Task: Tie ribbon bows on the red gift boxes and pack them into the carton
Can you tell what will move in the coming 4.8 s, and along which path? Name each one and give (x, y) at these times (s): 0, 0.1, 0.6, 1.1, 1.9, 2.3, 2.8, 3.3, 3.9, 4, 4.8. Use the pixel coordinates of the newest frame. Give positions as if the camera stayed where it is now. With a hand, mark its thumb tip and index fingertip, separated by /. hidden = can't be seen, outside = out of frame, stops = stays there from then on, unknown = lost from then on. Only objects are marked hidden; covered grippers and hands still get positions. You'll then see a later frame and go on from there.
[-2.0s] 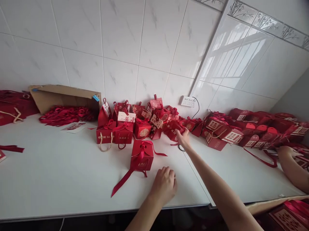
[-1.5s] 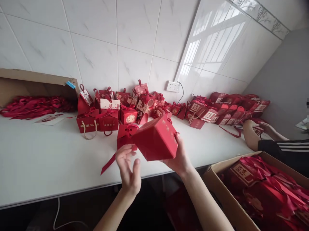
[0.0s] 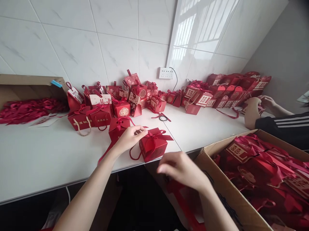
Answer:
left hand: (148, 130)/(148, 133) (148, 130)/(147, 133) (149, 127)/(147, 130) (148, 135)/(147, 135) (146, 139)/(144, 142) (149, 132)/(150, 135) (148, 137)/(142, 141) (145, 137)/(140, 141) (141, 134)/(140, 132) (140, 130)/(136, 133) (145, 136)/(138, 144)
right hand: (159, 157)/(165, 164) (170, 135)/(173, 145) (160, 132)/(159, 134) (163, 139)/(162, 141) (161, 137)/(166, 141) (161, 137)/(166, 141) (162, 135)/(165, 140) (161, 136)/(164, 138) (164, 133)/(163, 132) (166, 129)/(164, 135) (156, 154)/(160, 160)

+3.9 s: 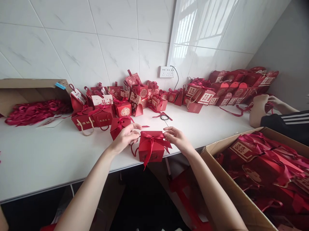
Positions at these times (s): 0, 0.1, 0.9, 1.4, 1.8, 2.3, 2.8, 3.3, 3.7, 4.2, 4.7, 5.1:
red gift box with round gold emblem, ribbon bow and red cord handles: (152, 146) (152, 147) (154, 145) (156, 145) (156, 146) (156, 146) (156, 145) (156, 146) (156, 147) (158, 148) (160, 148) (160, 148)
left hand: (141, 133)/(141, 131) (140, 129)/(137, 133) (146, 135)/(139, 144) (145, 134)/(141, 141) (154, 137)/(155, 137) (156, 138)/(156, 138) (153, 134)/(152, 132) (149, 132)/(143, 140) (146, 134)/(140, 143) (149, 137)/(142, 146) (150, 137)/(144, 146) (152, 139)/(148, 143)
right hand: (164, 132)/(164, 132) (167, 128)/(165, 134) (157, 153)/(161, 160) (158, 152)/(161, 157) (166, 141)/(169, 153) (164, 147)/(165, 160) (167, 158)/(167, 174) (162, 131)/(168, 140) (165, 137)/(170, 142) (169, 155)/(171, 169) (154, 181)/(154, 195) (168, 161)/(169, 131)

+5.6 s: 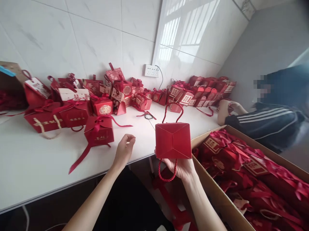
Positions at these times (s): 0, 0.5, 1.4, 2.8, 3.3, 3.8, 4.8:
red gift box with round gold emblem, ribbon bow and red cord handles: (173, 141) (254, 166) (252, 173) hidden hidden hidden hidden
red gift box with double-happiness label and ribbon bow: (185, 97) (185, 97) (185, 97) (182, 95) (183, 93) (185, 90) (138, 138)
left hand: (134, 138)/(134, 140) (168, 157)/(167, 141) (163, 144)/(162, 140) (159, 150)/(158, 143) (156, 145)/(158, 144) (160, 146)/(159, 143) (127, 146)/(130, 143)
right hand: (182, 137)/(164, 138) (248, 177)/(267, 167) (251, 170)/(261, 166) (178, 97)/(193, 93) unknown

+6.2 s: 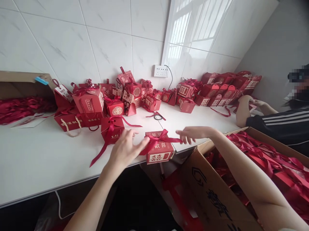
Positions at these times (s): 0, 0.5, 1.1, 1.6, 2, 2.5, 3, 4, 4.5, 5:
red gift box with double-happiness label and ribbon bow: (159, 148) (158, 150) (160, 147) (212, 136) outside hidden hidden hidden hidden hidden
red gift box with double-happiness label and ribbon bow: (186, 105) (186, 105) (186, 105) (186, 105) (186, 105) (186, 105) (186, 105) (186, 105) (154, 139) (156, 141)
left hand: (148, 137)/(140, 135) (149, 135)/(142, 145) (148, 132)/(145, 140) (150, 156)/(159, 145) (149, 152)/(158, 143) (145, 156)/(158, 145) (143, 159)/(158, 146) (137, 135)/(131, 128) (139, 132)/(137, 126) (152, 145)/(148, 125)
right hand: (171, 135)/(181, 146) (167, 136)/(170, 145) (170, 154)/(166, 132) (233, 135)/(214, 133) outside unknown

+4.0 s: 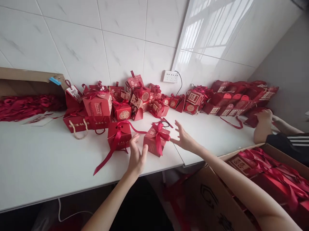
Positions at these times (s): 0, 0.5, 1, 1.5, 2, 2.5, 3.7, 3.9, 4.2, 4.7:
red gift box with double-happiness label and ribbon bow: (156, 140) (158, 150) (161, 153) (162, 154) (162, 155) (162, 155) (164, 152) stops
left hand: (144, 143)/(139, 135) (148, 141)/(146, 134) (161, 157)/(157, 134) (164, 155)/(157, 140) (165, 149)/(164, 141) (163, 148)/(163, 144) (161, 141)/(162, 143) (160, 141)/(163, 142) (162, 142)/(164, 142) (166, 144)/(161, 144)
right hand: (169, 140)/(172, 122) (173, 136)/(171, 138) (168, 140)/(167, 140) (177, 161)/(183, 162) (162, 135)/(164, 138) (171, 145)/(173, 146) (157, 155)/(152, 151) (157, 154)/(154, 150) (155, 157)/(151, 154) (156, 156)/(155, 158)

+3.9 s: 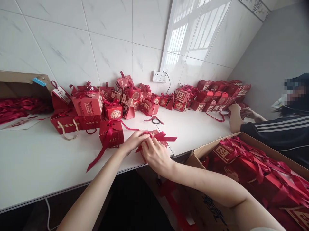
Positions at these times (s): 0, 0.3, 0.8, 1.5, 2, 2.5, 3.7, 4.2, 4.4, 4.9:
left hand: (150, 135)/(153, 136) (151, 135)/(153, 136) (156, 138)/(151, 138) (153, 138)/(154, 140) (152, 139)/(154, 142) (152, 141)/(154, 142) (152, 140)/(155, 139) (152, 137)/(152, 138) stops
right hand: (147, 146)/(144, 144) (146, 149)/(142, 147) (146, 148)/(145, 151) (143, 151)/(144, 149) (145, 150)/(144, 153) (144, 152)/(141, 154) (143, 151)/(143, 153) (144, 149)/(145, 149) (146, 151)/(145, 151) (164, 140)/(170, 146)

